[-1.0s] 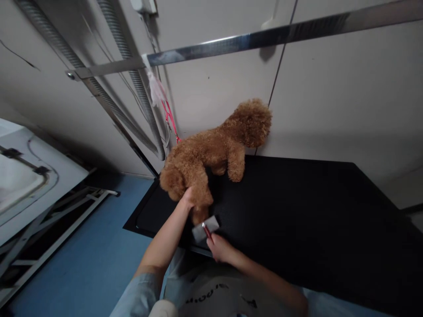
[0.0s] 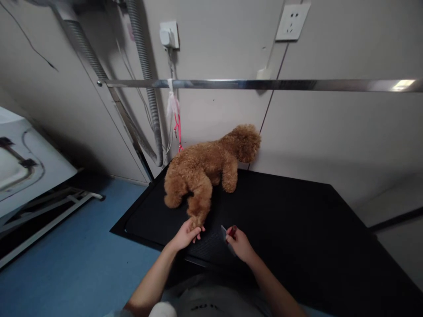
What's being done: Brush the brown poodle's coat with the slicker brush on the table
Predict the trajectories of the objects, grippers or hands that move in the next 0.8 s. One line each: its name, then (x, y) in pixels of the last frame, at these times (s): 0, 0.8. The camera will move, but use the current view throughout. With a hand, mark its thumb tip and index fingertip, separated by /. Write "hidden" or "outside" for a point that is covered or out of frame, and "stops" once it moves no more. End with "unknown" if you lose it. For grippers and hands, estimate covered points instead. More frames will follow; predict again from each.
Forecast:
red-handled slicker brush: (227, 233) (204, 221)
left hand: (202, 228)/(201, 225) (201, 237)/(204, 238)
right hand: (226, 236)/(227, 235) (203, 206)/(203, 204)

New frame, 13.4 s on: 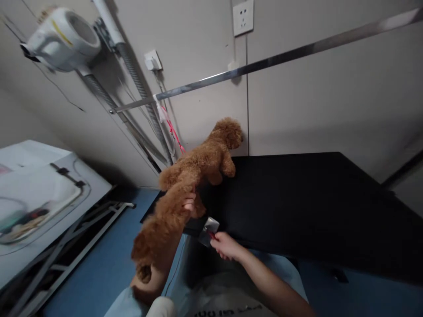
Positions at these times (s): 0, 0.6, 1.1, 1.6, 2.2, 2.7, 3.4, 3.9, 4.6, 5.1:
red-handled slicker brush: (209, 232) (190, 210) (189, 212) (189, 200) (193, 209) (196, 216) (198, 227) (195, 218) (203, 217) (192, 213)
right hand: (210, 239)/(212, 244) (191, 213)/(191, 214) (191, 210)/(191, 212) (194, 202)/(192, 205) unknown

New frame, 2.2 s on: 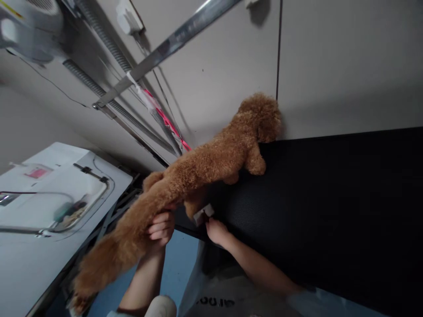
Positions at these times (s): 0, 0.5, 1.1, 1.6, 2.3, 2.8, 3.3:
red-handled slicker brush: (204, 215) (208, 222) (210, 236) (207, 224) (216, 224) (203, 219) (207, 242)

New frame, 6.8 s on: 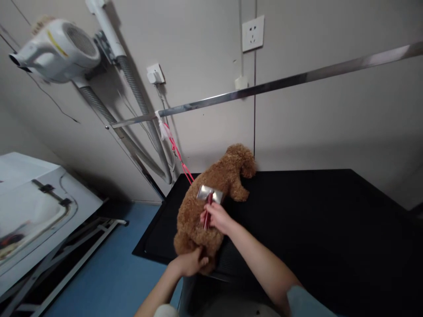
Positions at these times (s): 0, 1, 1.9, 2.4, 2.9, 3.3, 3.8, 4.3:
red-handled slicker brush: (210, 199) (215, 261) (237, 235) (260, 278) (244, 236) (247, 214) (249, 229) (241, 271)
brown poodle: (209, 201) (222, 206) (232, 218) (234, 228) (238, 230) (241, 237) (237, 229) (237, 229)
left hand: (206, 259)/(206, 253) (205, 207)/(203, 214) (221, 228)/(219, 236) (222, 241)/(218, 251) (224, 240)/(221, 251) (221, 230)/(224, 233) (234, 220)/(234, 215) (231, 219)/(231, 215)
right hand: (204, 216)/(204, 220) (210, 254)/(212, 261) (232, 259)/(233, 265) (267, 308)/(264, 294) (245, 226)/(244, 225) (245, 217)/(244, 215) (252, 228)/(251, 228) (244, 256)/(245, 251)

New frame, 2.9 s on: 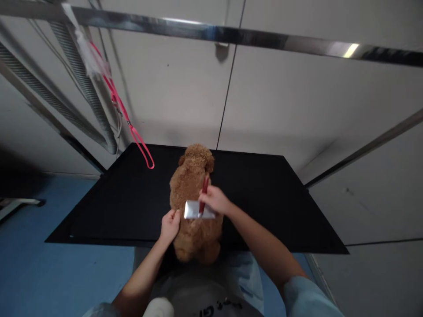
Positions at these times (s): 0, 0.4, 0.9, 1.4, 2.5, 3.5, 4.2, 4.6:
red-handled slicker brush: (201, 206) (207, 186) (207, 199) (193, 237) (201, 221) (205, 208) (210, 168) (197, 180)
left hand: (181, 211)/(176, 221) (178, 202)/(180, 204) (193, 192)/(194, 188) (190, 191)/(191, 188) (198, 234)/(182, 209) (177, 215)/(173, 195) (195, 184)/(187, 172) (195, 195)/(187, 176)
right hand: (203, 197)/(202, 196) (205, 189)/(204, 187) (209, 199)/(208, 199) (198, 223)/(200, 220) (204, 212)/(202, 207) (209, 192)/(208, 188) (208, 163)/(209, 163) (203, 162)/(203, 162)

